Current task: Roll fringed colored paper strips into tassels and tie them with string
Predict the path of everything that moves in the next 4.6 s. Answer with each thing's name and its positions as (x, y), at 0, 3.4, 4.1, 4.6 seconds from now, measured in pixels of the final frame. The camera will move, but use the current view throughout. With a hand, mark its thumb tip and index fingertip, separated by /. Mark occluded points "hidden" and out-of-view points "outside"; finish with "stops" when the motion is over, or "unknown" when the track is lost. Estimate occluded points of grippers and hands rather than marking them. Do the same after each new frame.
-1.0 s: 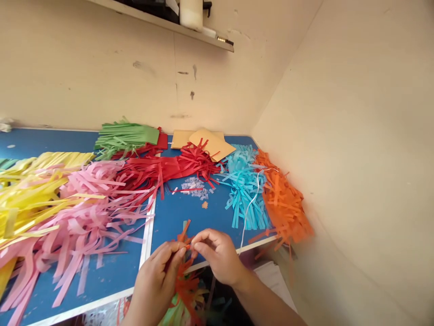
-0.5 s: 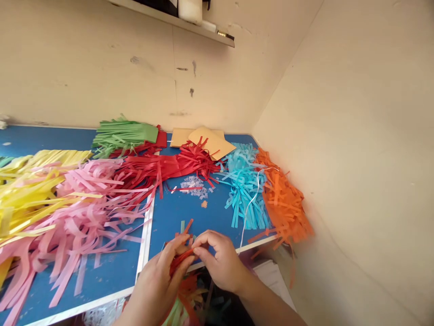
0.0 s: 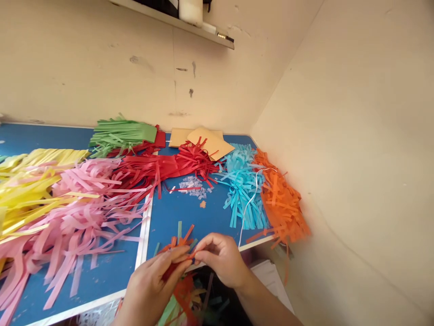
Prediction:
orange paper tassel: (183, 281) (188, 300) (188, 306) (189, 306)
white string: (247, 205) (225, 248) (196, 269) (189, 267)
left hand: (192, 262)/(191, 253) (187, 276)/(186, 276) (188, 270)/(185, 264) (190, 272)/(180, 272)
right hand: (192, 254)/(193, 255) (221, 258)/(221, 266) (200, 268)/(194, 276) (198, 268)/(191, 274)

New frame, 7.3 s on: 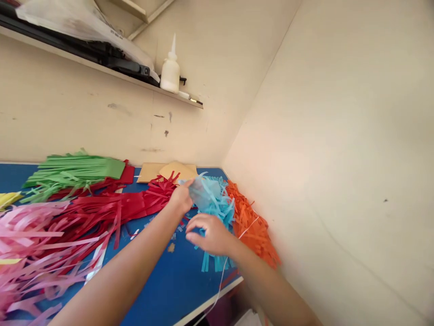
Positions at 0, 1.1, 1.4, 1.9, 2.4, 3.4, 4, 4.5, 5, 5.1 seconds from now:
light blue fringed paper strip: hidden (138, 285) (159, 276) (144, 278) (152, 274) (147, 272) (147, 274) (151, 272) (151, 266) (150, 265)
right hand: (192, 221)/(188, 219) (155, 279)/(160, 279) (181, 273)/(186, 266) (146, 320)/(159, 275) (175, 276)/(178, 264) (161, 260)/(165, 264) (162, 261)/(168, 262) (167, 252)/(169, 250) (169, 273)/(159, 267) (171, 269)/(162, 264)

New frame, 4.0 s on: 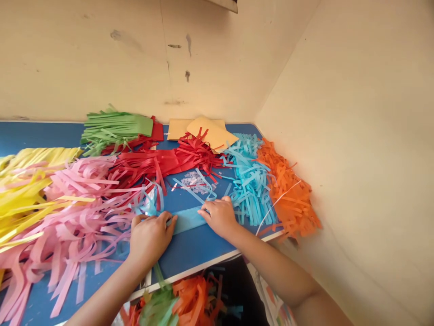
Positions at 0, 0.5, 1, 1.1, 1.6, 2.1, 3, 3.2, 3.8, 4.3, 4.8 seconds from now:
left hand: (175, 216)/(168, 220) (175, 216)/(177, 213) (173, 227)/(180, 222) (170, 223)/(177, 221) (174, 215)/(170, 220) (175, 211)/(167, 218) (170, 228)/(178, 225) (170, 230)/(173, 228) (173, 222)/(181, 220) (185, 218)/(186, 221) (171, 230)/(174, 228)
right hand: (199, 211)/(203, 212) (202, 205)/(204, 203) (205, 221)/(196, 216) (207, 218)/(198, 214) (198, 206)/(203, 209) (199, 205)/(204, 206) (202, 213)/(202, 217) (208, 214)/(211, 215) (207, 211)/(207, 212) (198, 214)/(200, 213) (210, 213)/(211, 214)

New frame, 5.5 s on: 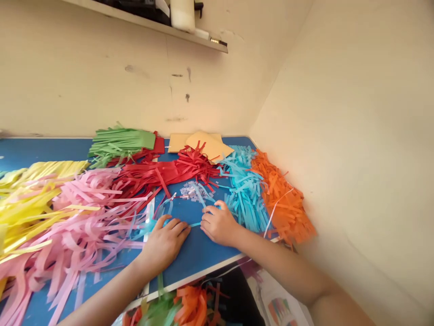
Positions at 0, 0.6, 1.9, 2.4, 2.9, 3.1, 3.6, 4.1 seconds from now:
light blue fringed paper strip: (195, 225) (189, 267) (176, 291) (185, 294) (181, 283) (179, 280) (181, 283) (179, 278)
left hand: (184, 232)/(191, 229) (172, 271)/(189, 262) (173, 246)/(176, 252) (184, 256)/(186, 260) (186, 261)/(191, 259) (187, 265)/(190, 267) (191, 269)/(195, 265) (193, 270)/(192, 265)
right hand: (201, 222)/(204, 226) (186, 269)/(189, 272) (202, 213)/(199, 216) (191, 246)/(188, 249) (194, 255)/(193, 255) (196, 256)/(193, 258) (200, 258)/(197, 261) (195, 261)/(195, 263)

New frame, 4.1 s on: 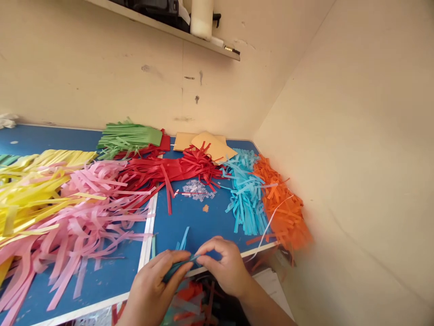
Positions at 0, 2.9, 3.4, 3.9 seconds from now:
light blue fringed paper strip: (179, 270) (186, 303) (188, 306) (189, 310)
white string: (269, 224) (213, 248) stops
right hand: (195, 256)/(195, 257) (213, 264)/(209, 274) (203, 270)/(199, 280) (205, 266)/(203, 278)

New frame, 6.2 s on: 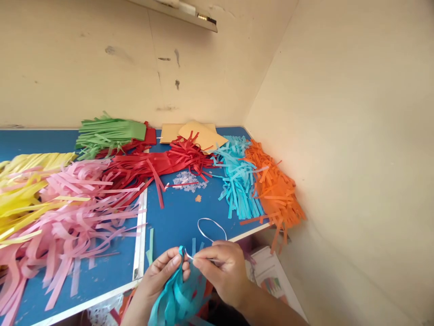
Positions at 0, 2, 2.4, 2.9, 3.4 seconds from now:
white string: (205, 235) (257, 127) stops
left hand: (183, 257)/(183, 255) (161, 212)/(166, 209) (168, 173)/(167, 168) (161, 144)/(164, 147) unknown
right hand: (195, 255)/(191, 267) (182, 168)/(183, 171) (181, 173)/(183, 171) (165, 168)/(168, 168) (135, 171)/(140, 179)

